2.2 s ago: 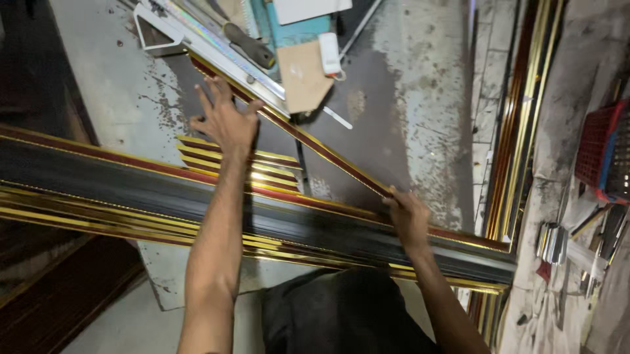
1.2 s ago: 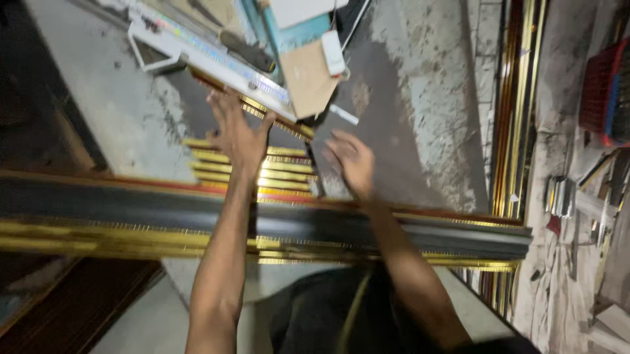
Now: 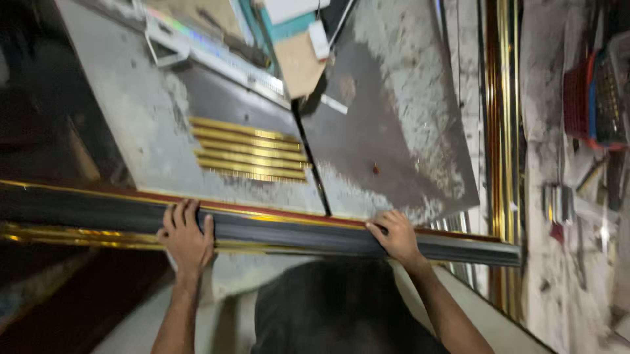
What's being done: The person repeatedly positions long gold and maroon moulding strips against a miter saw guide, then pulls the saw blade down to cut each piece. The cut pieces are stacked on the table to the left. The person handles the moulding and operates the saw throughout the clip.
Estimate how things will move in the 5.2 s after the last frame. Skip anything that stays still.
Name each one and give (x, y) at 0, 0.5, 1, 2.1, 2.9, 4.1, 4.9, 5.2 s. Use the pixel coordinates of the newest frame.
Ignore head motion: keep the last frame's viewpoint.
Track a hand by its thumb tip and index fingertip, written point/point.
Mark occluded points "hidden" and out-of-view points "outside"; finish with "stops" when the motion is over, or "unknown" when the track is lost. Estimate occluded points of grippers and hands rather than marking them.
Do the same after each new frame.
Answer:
gold and maroon moulding strip: (251, 211) (267, 234) (271, 225) (313, 218) (392, 188) (379, 175) (385, 184) (354, 162)
bundle of long black and gold mouldings: (261, 231) (279, 257) (274, 206) stops
stack of short gold moulding pieces: (248, 150) (253, 166) (235, 183) (230, 133) stops
left hand: (211, 218)/(196, 201) (292, 173)/(281, 144) (266, 184)/(257, 170) (259, 210)/(252, 210) (275, 126)/(237, 107) (274, 110)/(234, 98) (275, 148)/(269, 144) (277, 119)/(249, 100)
right hand: (368, 225)/(372, 221) (369, 235)/(376, 235) (373, 175)/(386, 168) (395, 237)/(395, 221) (447, 224)/(436, 208) (441, 218)/(432, 199) (415, 204)/(405, 191) (424, 206)/(421, 192)

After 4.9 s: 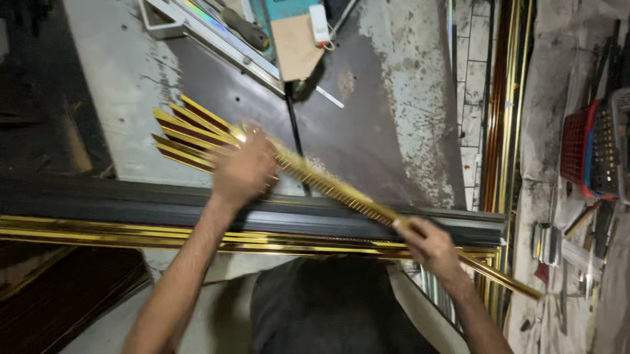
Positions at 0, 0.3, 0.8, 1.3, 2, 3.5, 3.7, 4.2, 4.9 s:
gold and maroon moulding strip: (379, 211) (349, 184) (381, 175) (339, 196) (347, 150) hidden hidden hidden hidden
gold and maroon moulding strip: hidden hidden hidden hidden hidden hidden hidden (259, 242) (409, 220)
left hand: (268, 159)/(262, 153) (274, 129)/(247, 106) (258, 106)/(217, 70) (280, 173)/(263, 160) (256, 110)/(224, 68) (247, 119)/(218, 84) (167, 181)/(153, 163) (150, 249)/(157, 229) (280, 188)/(282, 170)
right hand: (407, 235)/(398, 221) (415, 237)/(414, 221) (406, 200)/(405, 184) (376, 218)/(374, 201) (388, 182)/(393, 177) (366, 180)/(370, 174) (327, 161)/(341, 143) (355, 246)/(355, 237) (430, 244)/(418, 223)

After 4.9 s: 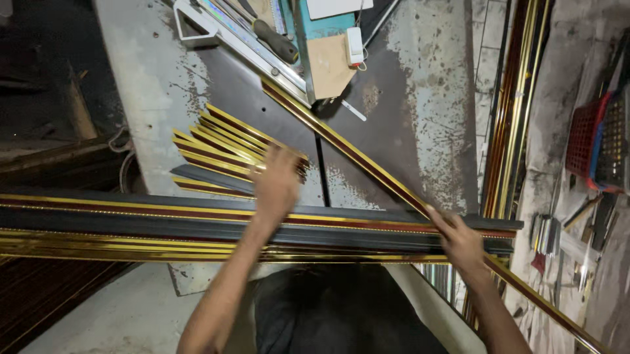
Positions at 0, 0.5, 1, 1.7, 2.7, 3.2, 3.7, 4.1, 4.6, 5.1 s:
gold and maroon moulding strip: (418, 206) (381, 180) (430, 197) (358, 154) (329, 139) (366, 156) (305, 120) (285, 109) (465, 115) hidden
gold and maroon moulding strip: hidden hidden hidden hidden hidden hidden hidden (298, 164) (298, 164) (263, 221)
left hand: (294, 171)/(297, 154) (285, 120)/(279, 91) (270, 120)/(264, 102) (281, 98)/(282, 77) (287, 83)/(253, 58) (257, 89)/(238, 48) (291, 94)/(266, 74) (281, 88)/(244, 61) (225, 117)/(204, 98) (175, 218)/(170, 205)
right hand: (438, 231)/(428, 209) (422, 208)/(418, 188) (442, 204)/(442, 187) (400, 186)/(393, 157) (408, 197)/(406, 178) (417, 190)/(419, 171) (373, 170)/(372, 155) (361, 147)/(363, 138) (419, 144)/(429, 138) (366, 228)/(373, 219)

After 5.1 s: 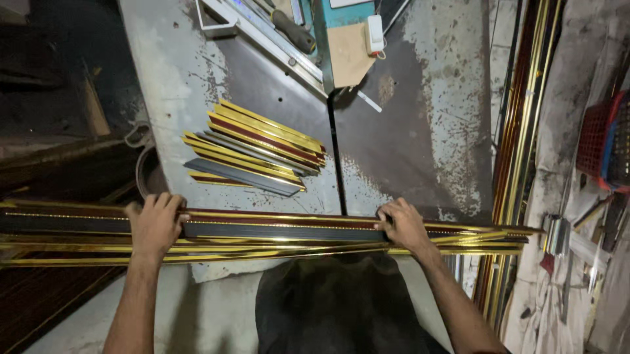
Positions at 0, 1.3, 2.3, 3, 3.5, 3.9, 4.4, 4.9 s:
gold and maroon moulding strip: (276, 217) (418, 184) (463, 161) (416, 173) (408, 139) (462, 157) (434, 196) (385, 198)
bundle of long black and gold mouldings: (271, 241) (272, 234) (287, 217) stops
left hand: (186, 215)/(181, 202) (253, 250)/(253, 233) (297, 109)/(287, 85) (295, 101)/(282, 87) (301, 87)/(258, 59) (288, 86)/(256, 36) (337, 178)/(320, 162) (245, 168)/(224, 165)
right hand: (376, 226)/(383, 217) (447, 222)/(444, 200) (458, 191)/(463, 176) (455, 229)/(455, 208) (435, 205)/(434, 186) (449, 184)/(454, 167) (437, 223)/(451, 201) (447, 243)/(447, 238)

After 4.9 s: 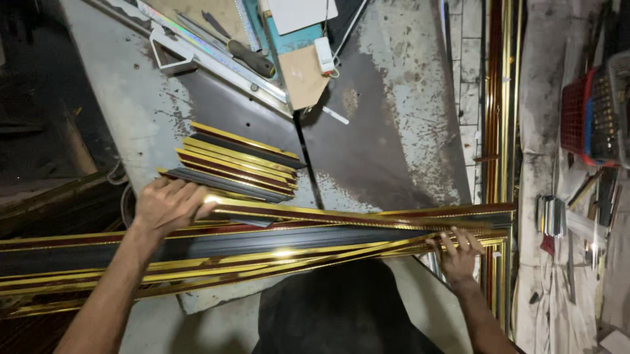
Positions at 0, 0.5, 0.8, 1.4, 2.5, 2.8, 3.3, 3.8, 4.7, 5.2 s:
gold and maroon moulding strip: (340, 217) (397, 189) (373, 217) (330, 156) (294, 125) (290, 116) (332, 142) (260, 107) hidden hidden
gold and maroon moulding strip: hidden hidden hidden hidden hidden hidden hidden (330, 162) (330, 162) (261, 241)
left hand: (213, 197)/(190, 198) (217, 195)/(195, 201) (258, 185)/(234, 181) (267, 133)/(256, 110) (279, 135)/(268, 112) (264, 116)/(260, 97) (265, 137)/(256, 121) (262, 127)/(251, 102) (190, 176)/(175, 158) (160, 255)/(163, 245)
right hand: (432, 242)/(431, 237) (455, 254)/(455, 239) (423, 229)/(424, 203) (406, 211)/(400, 191) (353, 170)/(351, 155) (378, 172)/(379, 159) (375, 159)/(375, 154) (321, 136)/(323, 129) (360, 119)/(388, 102) (375, 229)/(369, 223)

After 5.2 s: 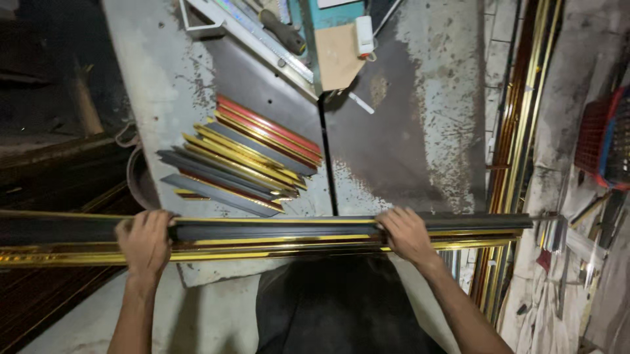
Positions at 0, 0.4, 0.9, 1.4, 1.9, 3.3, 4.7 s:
gold and maroon moulding strip: (276, 222) (409, 210) (408, 155) (469, 178) (410, 134) (357, 91) (379, 100)
left hand: (164, 225)/(167, 215) (339, 196)/(340, 180) (293, 115)/(284, 85) (279, 99)/(271, 79) (292, 114)/(287, 89) (288, 67)/(251, 45) (280, 72)/(263, 42)
right hand: (385, 225)/(379, 217) (433, 242)/(427, 219) (414, 205)/(408, 183) (457, 194)/(457, 179) (389, 172)/(387, 154) (425, 197)/(425, 177) (409, 148)/(413, 144)

